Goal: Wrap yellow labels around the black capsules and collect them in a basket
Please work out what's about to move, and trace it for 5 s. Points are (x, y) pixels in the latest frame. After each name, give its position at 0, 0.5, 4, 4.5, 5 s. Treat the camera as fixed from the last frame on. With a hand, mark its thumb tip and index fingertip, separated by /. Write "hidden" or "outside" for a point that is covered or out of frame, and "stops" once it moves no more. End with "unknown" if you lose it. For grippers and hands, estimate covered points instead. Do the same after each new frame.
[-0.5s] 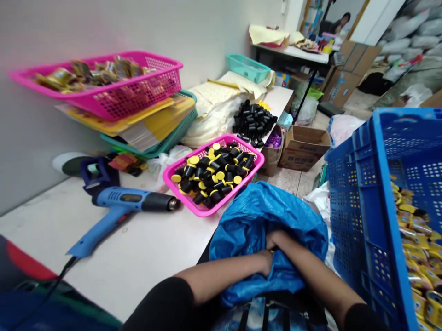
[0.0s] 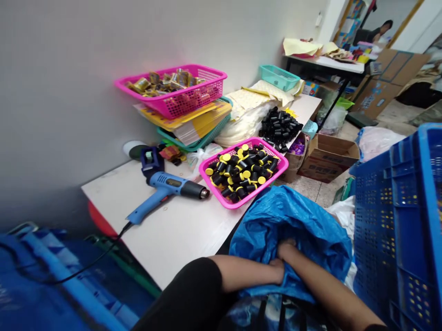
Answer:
blue woven plastic sack: (290, 237) (288, 231) (275, 220) (291, 239) (290, 235)
handful of black capsules with yellow lids: hidden hidden (294, 254) (243, 201) (220, 188)
right hand: (274, 252)/(276, 247) (285, 243)/(287, 241) (288, 212)/(287, 226) (288, 243)/(284, 233) (284, 244)/(283, 239)

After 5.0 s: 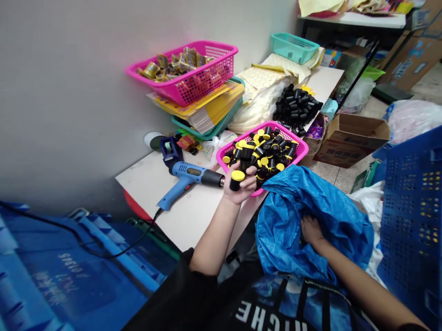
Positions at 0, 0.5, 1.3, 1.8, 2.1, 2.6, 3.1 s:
blue woven plastic sack: (309, 221) (304, 230) (304, 230) (304, 209) (308, 206) (336, 191) (341, 210)
handful of black capsules with yellow lids: (240, 176) (244, 178) (249, 166) hidden hidden hidden hidden
left hand: (241, 162)/(248, 171) (242, 167)/(248, 166) (256, 161)/(254, 159) (294, 234)/(279, 216) (276, 221)/(275, 215) (297, 196)/(284, 190) (280, 207)/(290, 184)
right hand: (303, 229)/(301, 224) (273, 170)/(277, 156) (274, 160)/(266, 156) (310, 281)/(305, 272) (317, 273)/(316, 265) (319, 185)/(320, 178) (317, 206)/(314, 205)

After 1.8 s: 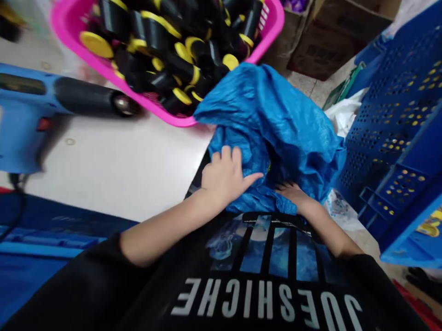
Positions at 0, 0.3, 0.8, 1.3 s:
blue woven plastic sack: (271, 136) (277, 132) (336, 91) (336, 129)
left hand: (259, 169)/(238, 150) (234, 158)/(232, 150) (248, 101)/(197, 76) (227, 138)/(244, 89)
right hand: (275, 200)/(270, 193) (281, 195)/(280, 187) (292, 101)/(295, 91) (287, 130)/(284, 130)

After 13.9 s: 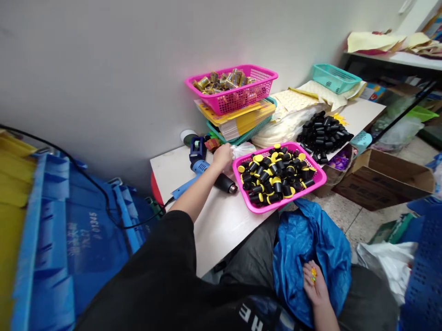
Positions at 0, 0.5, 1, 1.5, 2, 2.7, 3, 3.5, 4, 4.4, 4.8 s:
white plastic bag of colorful beads: (240, 154) (228, 150) (223, 160) (212, 143) (199, 160) (216, 225) (217, 223) (219, 227) (219, 223) (212, 218) (205, 219)
handful of small yellow beads: (313, 274) (312, 274) (310, 275) (310, 273) (313, 275) (321, 275) (331, 263) (275, 242) (231, 214) stops
left hand: (232, 149)/(233, 149) (216, 135)/(218, 135) (226, 139)/(218, 139) (198, 126)/(199, 127) (162, 131)/(168, 142) (194, 203)/(198, 201) (204, 223)/(205, 221) (200, 227)/(208, 219) (208, 210)/(214, 204) (195, 207)/(199, 197) (173, 203)/(173, 191)

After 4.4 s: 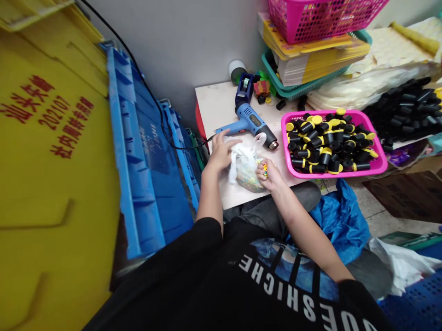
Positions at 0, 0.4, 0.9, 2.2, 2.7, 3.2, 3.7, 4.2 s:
white plastic bag of colorful beads: (248, 165) (243, 164) (243, 162) (228, 171) (230, 166) (234, 160) (253, 169) (250, 165)
handful of small yellow beads: (265, 170) (265, 168) (268, 170) (241, 161) hidden hidden hidden hidden
left hand: (233, 150)/(239, 142) (217, 138)/(219, 126) unknown
right hand: (261, 159)/(266, 163) (261, 158)/(267, 162) (263, 161)/(270, 164) (222, 139)/(224, 145) (227, 156)/(221, 155) (233, 197)/(229, 178) (252, 129)/(243, 101) (263, 110)/(254, 96)

